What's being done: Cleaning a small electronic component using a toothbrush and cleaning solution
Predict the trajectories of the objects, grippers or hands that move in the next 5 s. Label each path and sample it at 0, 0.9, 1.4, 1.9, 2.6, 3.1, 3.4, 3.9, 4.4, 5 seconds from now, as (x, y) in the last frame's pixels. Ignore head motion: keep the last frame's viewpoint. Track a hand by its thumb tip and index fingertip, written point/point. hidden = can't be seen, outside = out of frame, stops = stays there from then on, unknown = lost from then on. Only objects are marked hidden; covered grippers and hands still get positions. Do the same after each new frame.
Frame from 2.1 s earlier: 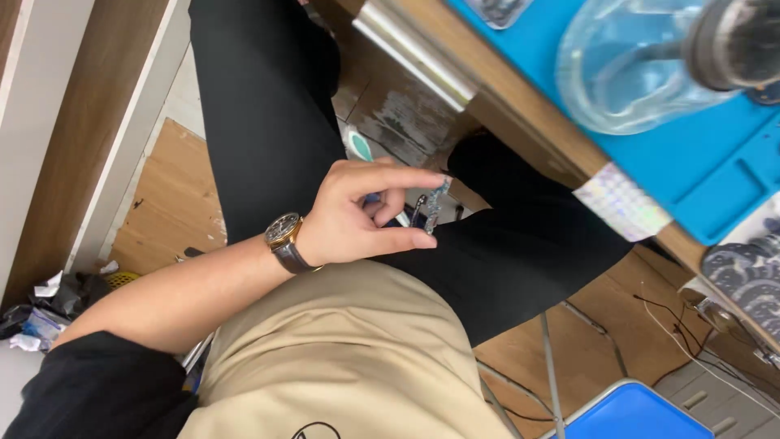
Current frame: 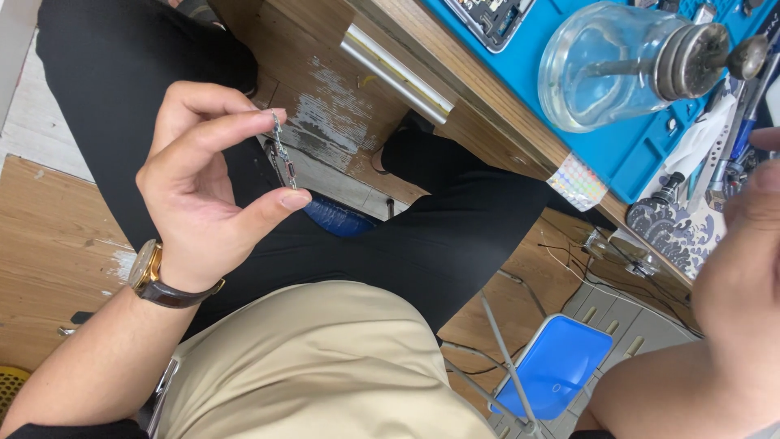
small blue circuit board with black flex cable: (284, 152) (320, 178) (363, 168) (374, 181) (420, 261) (393, 230) (414, 237) (416, 253) (412, 268) (415, 262)
white and green toothbrush: hidden hidden hidden (563, 283) (456, 286) (522, 286) (496, 282) (445, 283) (464, 286) (435, 294)
left hand: (305, 192)/(269, 119) (333, 226)/(314, 150) (330, 186)/(385, 156) (394, 213)/(363, 159) (411, 303)/(429, 245) (358, 253)/(411, 221) (402, 269)/(420, 219) (413, 295)/(423, 243) (399, 306)/(422, 248) (399, 306)/(425, 251)

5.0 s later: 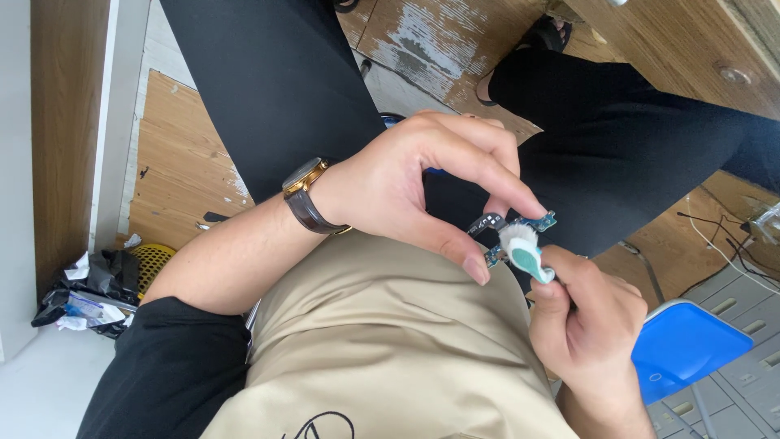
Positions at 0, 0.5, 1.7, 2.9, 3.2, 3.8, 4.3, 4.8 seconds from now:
small blue circuit board with black flex cable: (517, 229) (514, 219) (509, 228) (500, 214) (499, 213) (495, 213) (494, 244) (500, 211)
white and green toothbrush: (531, 263) (522, 264) (665, 299) (561, 266) (512, 265) (560, 265) (583, 283) (520, 264)
left hand: (485, 280)/(535, 216) (484, 272)/(530, 208) (478, 271)/(528, 210) (477, 261)/(517, 198) (473, 263)/(514, 200) (472, 260)/(515, 198) (465, 284)/(514, 230) (479, 271)/(515, 211)
right hand: (551, 281)/(542, 263) (550, 277)/(538, 265) (630, 300)/(594, 280) (555, 277)/(543, 261) (546, 277)/(536, 264) (573, 275)/(552, 258) (573, 292)/(558, 285) (553, 276)/(539, 265)

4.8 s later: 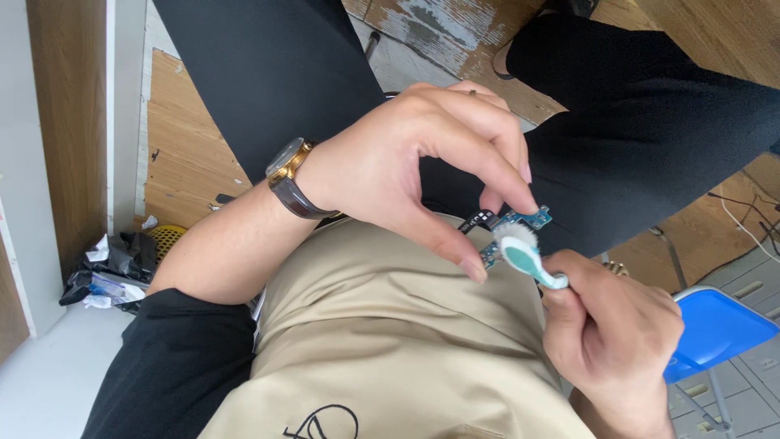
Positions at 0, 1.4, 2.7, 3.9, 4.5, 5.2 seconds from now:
small blue circuit board with black flex cable: (511, 224) (545, 308) (565, 301) (573, 313) (558, 319) (544, 216)
white and green toothbrush: (534, 267) (700, 328) (696, 313) (704, 323) (695, 330) hidden
left hand: (485, 289)/(528, 225) (507, 341)/(574, 295) (528, 313)/(581, 293) (544, 347)/(594, 298) (519, 352)/(578, 299) (522, 267)/(568, 198)
right hand: (568, 282)/(554, 268) (593, 313)/(613, 290) (606, 307)/(621, 295) (619, 312)/(636, 299) (603, 302)/(620, 297) outside

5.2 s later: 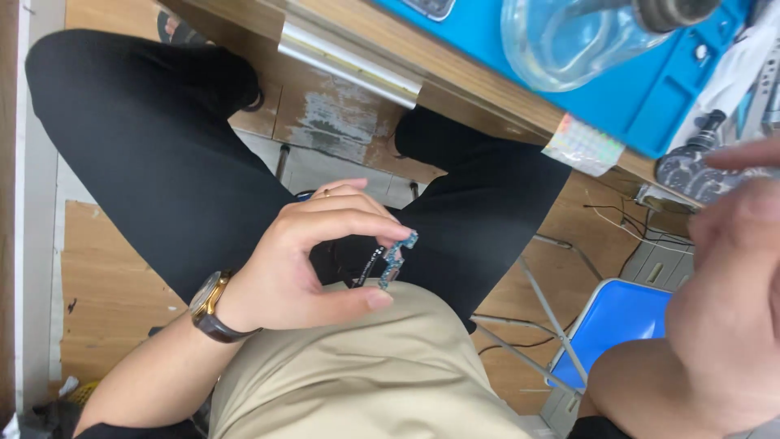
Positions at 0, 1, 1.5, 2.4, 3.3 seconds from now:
small blue circuit board with black flex cable: (395, 257) (366, 228) (367, 228) (372, 224) (375, 222)
white and green toothbrush: hidden (746, 41) (757, 59) (730, 88) (714, 88)
left hand: (393, 296)/(404, 242) (368, 263)/(371, 207) (369, 264)/(372, 206) (375, 260)/(375, 202) (378, 257)/(378, 198)
right hand: (765, 195)/(709, 226) (714, 88)/(664, 107) (719, 95)/(667, 106) (712, 99)/(661, 127) (710, 100)/(660, 116)

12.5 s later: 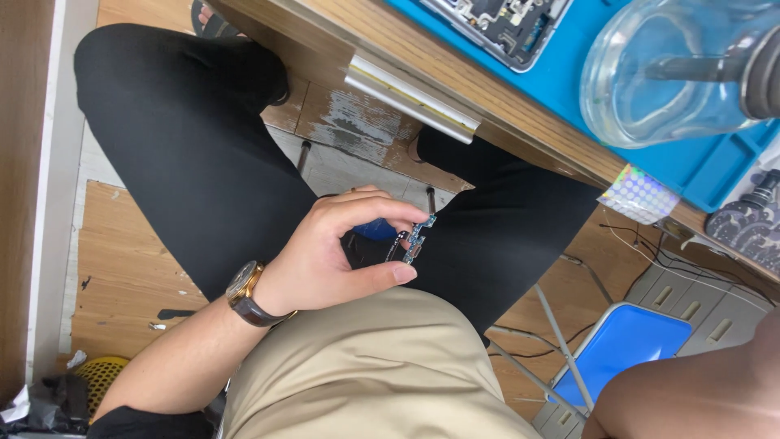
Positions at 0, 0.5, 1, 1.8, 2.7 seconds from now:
small blue circuit board with black flex cable: (417, 240) (411, 238) (407, 235) (411, 237) (403, 225)
left hand: (418, 272)/(423, 220) (412, 268)/(418, 220) (409, 264)/(415, 216) (410, 267)/(418, 217) (409, 265)/(406, 203)

